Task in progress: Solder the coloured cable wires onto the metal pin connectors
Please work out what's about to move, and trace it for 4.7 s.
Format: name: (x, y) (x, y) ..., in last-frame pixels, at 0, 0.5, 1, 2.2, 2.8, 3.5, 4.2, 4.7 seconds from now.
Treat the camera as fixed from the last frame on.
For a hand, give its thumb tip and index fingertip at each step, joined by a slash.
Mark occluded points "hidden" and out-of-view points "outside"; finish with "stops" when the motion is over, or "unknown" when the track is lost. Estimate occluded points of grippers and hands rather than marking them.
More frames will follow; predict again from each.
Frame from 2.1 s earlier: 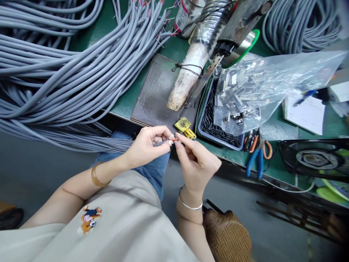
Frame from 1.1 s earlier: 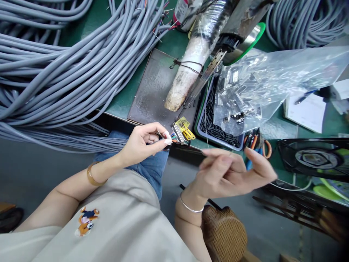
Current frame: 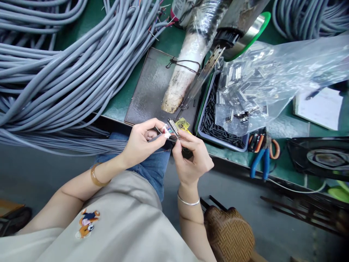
grey cable with coloured wires: (157, 135) (158, 129) (157, 128) (156, 129) (158, 145) (151, 145) (154, 138) (153, 133)
metal pin connector: (173, 129) (175, 123) (176, 122) (174, 121) (176, 144) (168, 138) (168, 132) (169, 127)
thin solder wire: (199, 123) (198, 114) (196, 106) (195, 103) hidden hidden hidden (197, 109)
left hand: (170, 136)/(165, 135) (170, 127)/(165, 128) (171, 126)/(164, 127) (167, 127)/(166, 129) (175, 148)/(168, 142) (168, 148)/(163, 147) (171, 141)/(160, 139) (171, 134)/(160, 134)
right hand: (177, 141)/(177, 144) (178, 134)/(178, 136) (177, 133)/(178, 135) (175, 132)/(176, 134) (178, 143)/(182, 149) (187, 138)/(189, 140) (176, 140)/(178, 143) (175, 141)/(175, 144)

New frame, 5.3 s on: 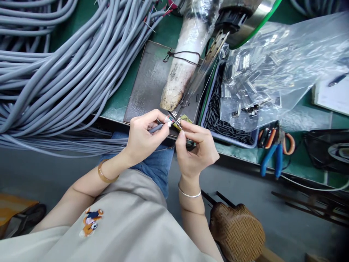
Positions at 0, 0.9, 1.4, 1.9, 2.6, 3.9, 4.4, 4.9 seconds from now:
grey cable with coloured wires: (156, 129) (157, 130) (157, 131) (154, 147) stops
metal pin connector: (175, 121) (173, 120) (173, 120) (172, 146) (178, 148) (177, 147) stops
thin solder wire: (200, 102) (197, 102) (196, 101) (236, 138) (229, 98) (197, 113) (194, 114) (193, 113)
left hand: (169, 124)/(166, 127) (167, 124)/(170, 130) (168, 124)/(170, 129) (168, 153)/(164, 150) (173, 154)/(170, 149) (170, 152)/(169, 152) (168, 150)/(167, 151) (167, 152)/(166, 152)
right hand: (180, 133)/(180, 135) (178, 132)/(179, 136) (177, 132)/(177, 135) (254, 155)/(225, 152) (241, 120)/(238, 125) (182, 140)/(179, 143) (179, 141)/(176, 144) (178, 140)/(176, 143)

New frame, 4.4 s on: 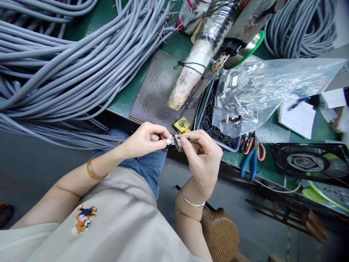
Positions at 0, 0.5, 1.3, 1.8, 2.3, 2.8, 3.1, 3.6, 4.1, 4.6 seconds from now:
grey cable with coloured wires: (160, 140) (160, 140) (160, 136) (160, 133) (159, 126) (163, 122) (164, 121) (162, 122) (161, 122) (160, 128)
metal pin connector: (177, 142) (177, 142) (177, 133) (175, 129) (174, 120) (180, 117) (181, 116) (177, 117) (177, 116) (178, 123)
left hand: (171, 145)/(169, 146) (171, 146)/(169, 146) (173, 137)/(171, 136) (175, 138)/(167, 134) (172, 126)/(165, 126) (175, 121)/(169, 122) (175, 121)/(170, 121) (175, 123)/(168, 123) (174, 122)/(169, 122) (171, 128)/(172, 129)
right hand: (181, 137)/(179, 140) (181, 136)/(179, 139) (180, 139)/(183, 127) (180, 137)/(180, 138) (179, 132)/(181, 135) (184, 126)/(185, 129) (184, 124)/(184, 124) (181, 124)/(181, 126) (181, 124)/(180, 124) (205, 133)/(205, 135)

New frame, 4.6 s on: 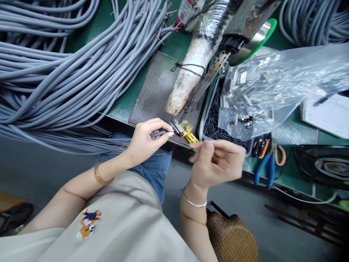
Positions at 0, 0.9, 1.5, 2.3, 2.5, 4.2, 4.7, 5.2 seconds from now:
grey cable with coloured wires: (159, 133) (157, 130) (156, 133) (154, 131) (155, 133) (142, 153) stops
metal pin connector: (178, 128) (175, 125) (173, 127) (173, 126) (172, 125) (157, 154) stops
thin solder wire: hidden hidden hidden (198, 107) (198, 109) hidden (216, 151) (220, 147)
grey cable with coloured wires: hidden hidden hidden hidden hidden hidden (55, 108) (55, 135)
left hand: (171, 133)/(172, 134) (168, 127)/(171, 126) (168, 130)/(171, 132) (170, 127)/(171, 129) (169, 129)/(171, 131) (136, 150)/(138, 150) (69, 105)/(51, 100) (64, 136)/(60, 134)
right hand: (206, 139)/(206, 141) (181, 132)/(182, 135) (181, 134)/(181, 139) stops

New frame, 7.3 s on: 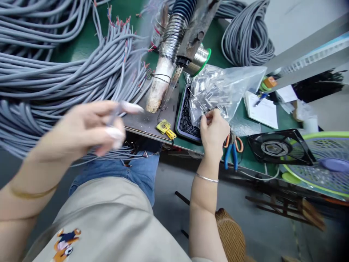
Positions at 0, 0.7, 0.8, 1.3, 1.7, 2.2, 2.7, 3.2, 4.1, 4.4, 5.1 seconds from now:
thin solder wire: (198, 103) (201, 116) (196, 131) (168, 113) stops
grey cable with coloured wires: (115, 116) (138, 134) (139, 134) (147, 140) (145, 138) (145, 137) (146, 138) (145, 138) stops
left hand: (146, 143)/(156, 126) (146, 136)/(143, 135) (149, 136)/(144, 135) (155, 143)/(154, 143) (153, 138)/(151, 137) (155, 137)/(150, 138) (156, 140)/(151, 140) (155, 139)/(149, 137) (156, 143)/(151, 138) (156, 143)/(151, 140) (152, 143)/(148, 143)
right hand: (205, 118)/(204, 118) (216, 127)/(214, 128) (205, 136)/(201, 133) (156, 138)/(157, 142) (156, 137)/(155, 144) (159, 136)/(157, 136) (158, 136)/(157, 138) (156, 137)/(156, 138) (156, 136)/(155, 138) (153, 138)/(154, 141) (155, 138)/(152, 135)

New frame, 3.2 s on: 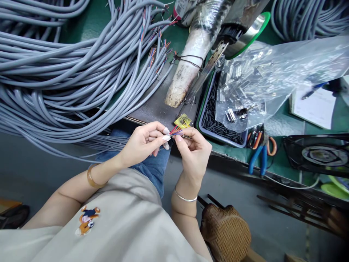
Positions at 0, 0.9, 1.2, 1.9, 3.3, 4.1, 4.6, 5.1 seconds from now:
thin solder wire: (193, 108) (192, 108) (193, 108) (192, 108) (237, 102) (226, 118) (197, 107) (197, 106)
grey cable with coloured wires: (161, 136) (162, 136) (162, 137) (159, 137) (161, 136) (158, 128) (160, 125) (162, 121)
metal pin connector: hidden hidden hidden hidden (249, 120) (231, 143) (188, 126) (180, 121)
left hand: (174, 139)/(166, 136) (176, 143)/(168, 137) (175, 144)/(169, 139) (171, 143)/(166, 143) (178, 140)/(167, 137) (174, 132)/(164, 132) (176, 129)/(168, 129) (178, 123)/(169, 124)
right hand: (174, 136)/(174, 136) (174, 134)/(173, 136) (171, 136)/(172, 140) (174, 136)/(170, 133) (242, 121)/(240, 123) (227, 142)/(230, 153) (191, 136)/(191, 136) (183, 132)/(183, 135)

